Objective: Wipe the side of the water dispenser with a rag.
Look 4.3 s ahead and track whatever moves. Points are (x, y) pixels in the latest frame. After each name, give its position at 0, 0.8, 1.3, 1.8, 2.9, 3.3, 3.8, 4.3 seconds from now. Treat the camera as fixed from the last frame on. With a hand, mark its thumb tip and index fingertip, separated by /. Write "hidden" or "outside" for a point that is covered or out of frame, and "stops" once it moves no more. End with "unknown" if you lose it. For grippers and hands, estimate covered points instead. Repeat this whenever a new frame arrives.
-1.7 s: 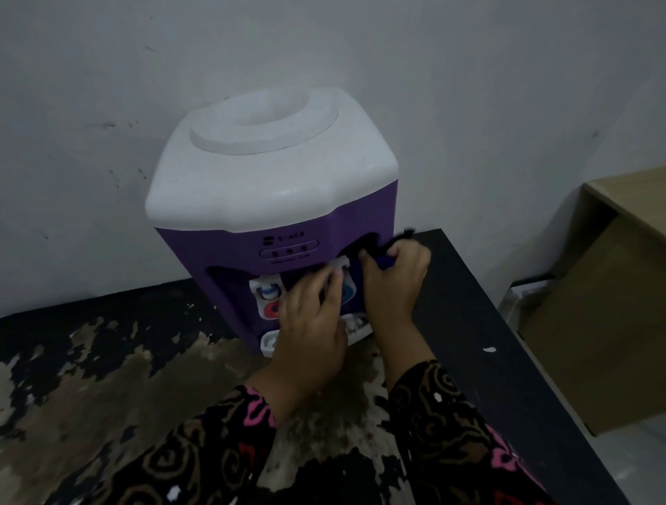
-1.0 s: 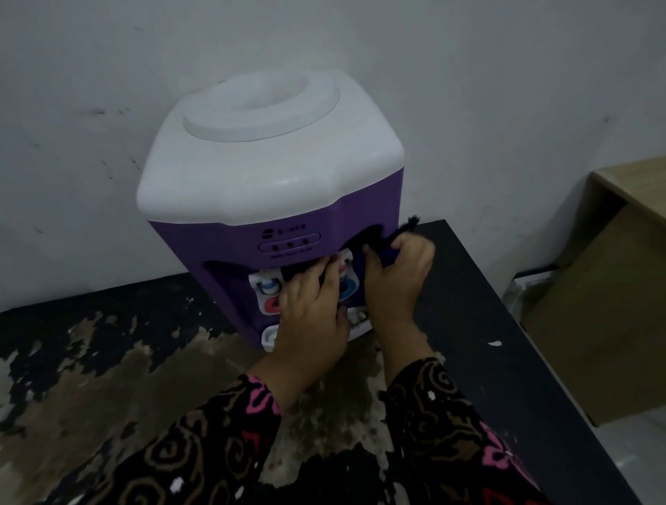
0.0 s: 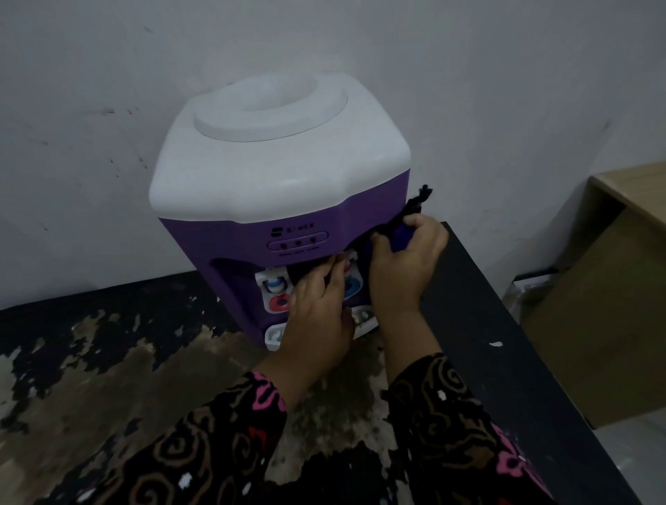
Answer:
dark blue rag: (400, 235) (387, 294) (351, 279) (311, 299) (298, 270) stops
left hand: (343, 310)/(338, 254) (344, 304)/(339, 248) (313, 314)/(307, 263) (253, 315)/(216, 267) (239, 310)/(196, 262) stops
right hand: (380, 232)/(401, 220) (370, 288)/(391, 285) (359, 248)/(365, 236) (336, 252)/(344, 242) (300, 268)/(297, 253) (306, 268)/(302, 258) (306, 273)/(302, 263) (304, 273)/(297, 269)

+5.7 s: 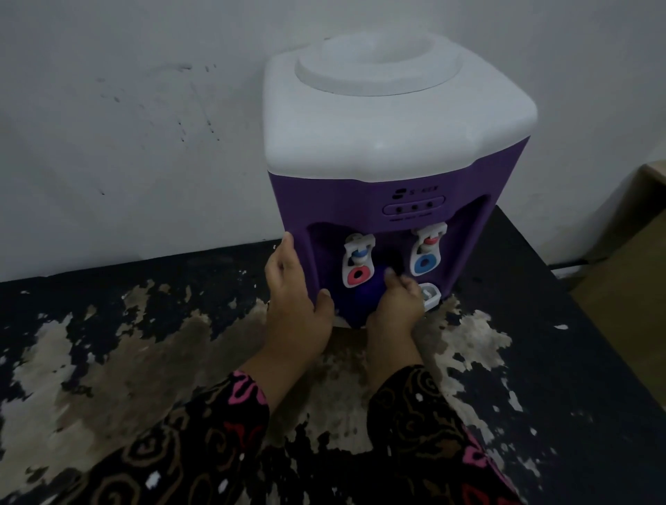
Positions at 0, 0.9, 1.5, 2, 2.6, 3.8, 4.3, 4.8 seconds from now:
dark blue rag: (362, 300) (343, 302) (330, 303) (304, 253) (310, 266) hidden (411, 313) (404, 323)
left hand: (324, 287)/(288, 228) (321, 288)/(286, 229) (303, 289)/(285, 235) (282, 275)/(287, 235) (283, 279)/(288, 239) (328, 310)/(310, 270) (335, 313)/(325, 287) (342, 322)/(332, 317)

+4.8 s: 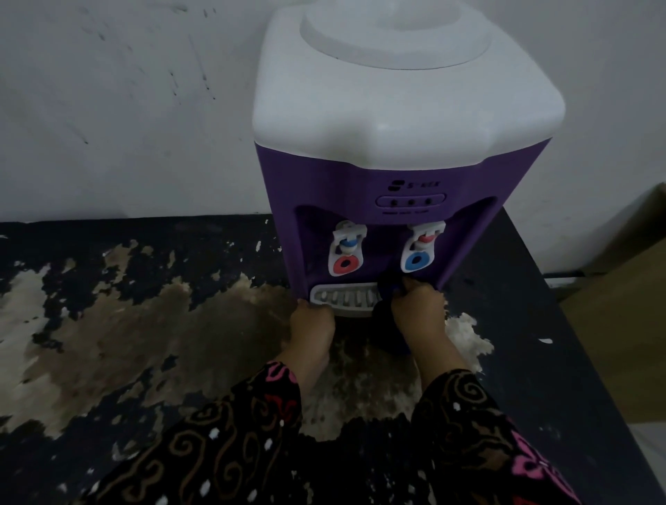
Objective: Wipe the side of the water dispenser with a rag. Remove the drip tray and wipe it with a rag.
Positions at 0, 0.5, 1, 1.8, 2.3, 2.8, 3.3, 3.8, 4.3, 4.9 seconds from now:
dark blue rag: (388, 318) (397, 320) (393, 351) (381, 389) (360, 404) (362, 398) (355, 404) (360, 394) (355, 403) (362, 398)
white slotted drip tray: (361, 299) (371, 301) (364, 350) (344, 441) (330, 453) (332, 475) (332, 463) (335, 469) (333, 467) (331, 460)
left hand: (325, 309)/(315, 301) (317, 289)/(311, 295) (312, 305)/(320, 306) (313, 325)/(325, 327) (318, 329)/(328, 326) (317, 335)/(328, 334) (317, 333)/(327, 329) (321, 335)/(331, 331) (319, 334)/(329, 330) (317, 327)/(330, 318)
right hand: (401, 295)/(396, 296) (407, 287)/(409, 275) (386, 320)/(396, 316) (340, 324)/(338, 308) (325, 339)/(336, 335) (341, 328)/(348, 323) (333, 336)/(342, 334) (348, 324)/(356, 326) (337, 338)/(341, 336) (333, 321)/(339, 318)

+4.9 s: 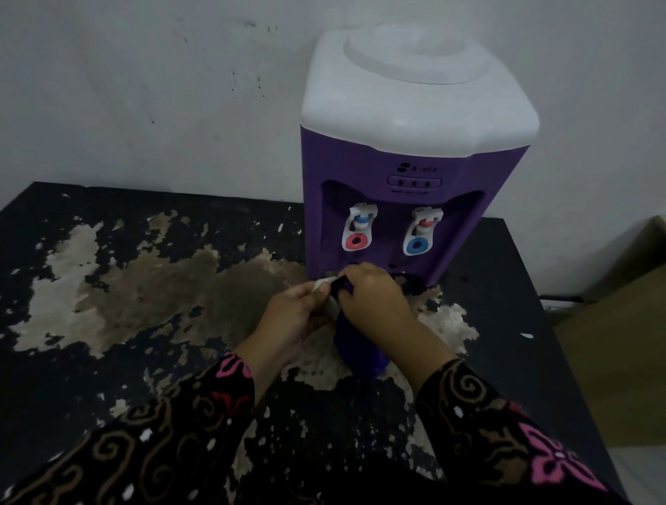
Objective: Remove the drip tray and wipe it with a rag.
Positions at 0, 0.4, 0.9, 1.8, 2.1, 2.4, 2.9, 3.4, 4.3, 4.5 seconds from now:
dark blue rag: (358, 345) (356, 342) (356, 340) (359, 343) (359, 342) (362, 343) (361, 344) (361, 341) (370, 345) (375, 342)
right hand: (341, 279)/(346, 280) (341, 276)/(344, 274) (340, 280)/(338, 273) (343, 288)/(340, 282) (351, 287)/(339, 282) (351, 287)/(338, 279) (348, 286)/(340, 280) (356, 287)/(346, 283) (349, 291)/(341, 292) (368, 286)/(355, 283)

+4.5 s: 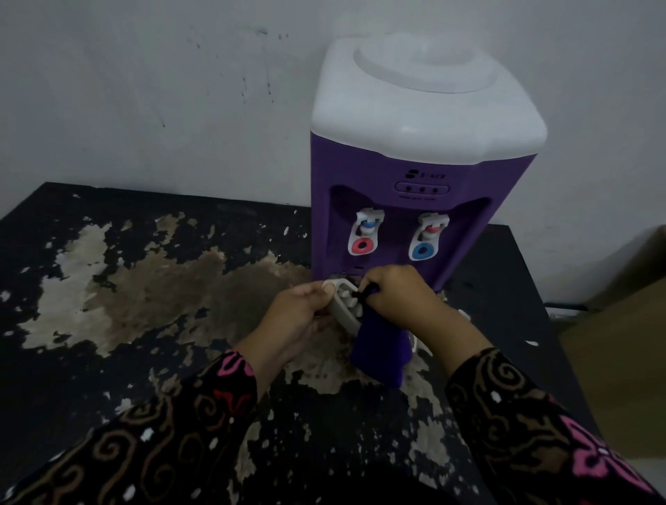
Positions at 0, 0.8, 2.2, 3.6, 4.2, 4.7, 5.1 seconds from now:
dark blue rag: (380, 347) (377, 359) (376, 354) (382, 360) (380, 362) (370, 356) (373, 358)
right hand: (373, 291)/(360, 288) (355, 307)/(347, 301) (368, 299)/(367, 297) (378, 304)/(373, 304) (371, 310)/(369, 307) (362, 305)/(353, 300) (361, 308)/(349, 305)

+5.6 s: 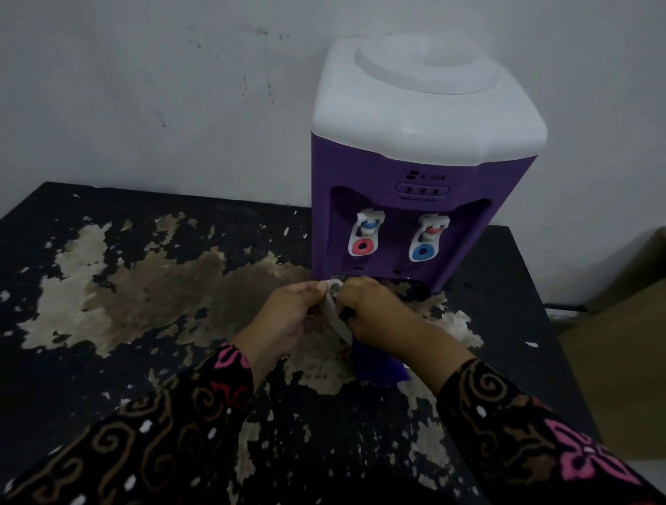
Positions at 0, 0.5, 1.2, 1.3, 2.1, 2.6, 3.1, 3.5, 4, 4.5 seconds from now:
right hand: (349, 307)/(341, 304) (373, 303)/(361, 306) (346, 301)/(337, 308) (359, 294)/(350, 301) (346, 295)/(339, 288) (369, 313)/(361, 303) (359, 317)/(342, 306) (351, 320)/(349, 307) (370, 305)/(360, 304) (353, 326)/(346, 326)

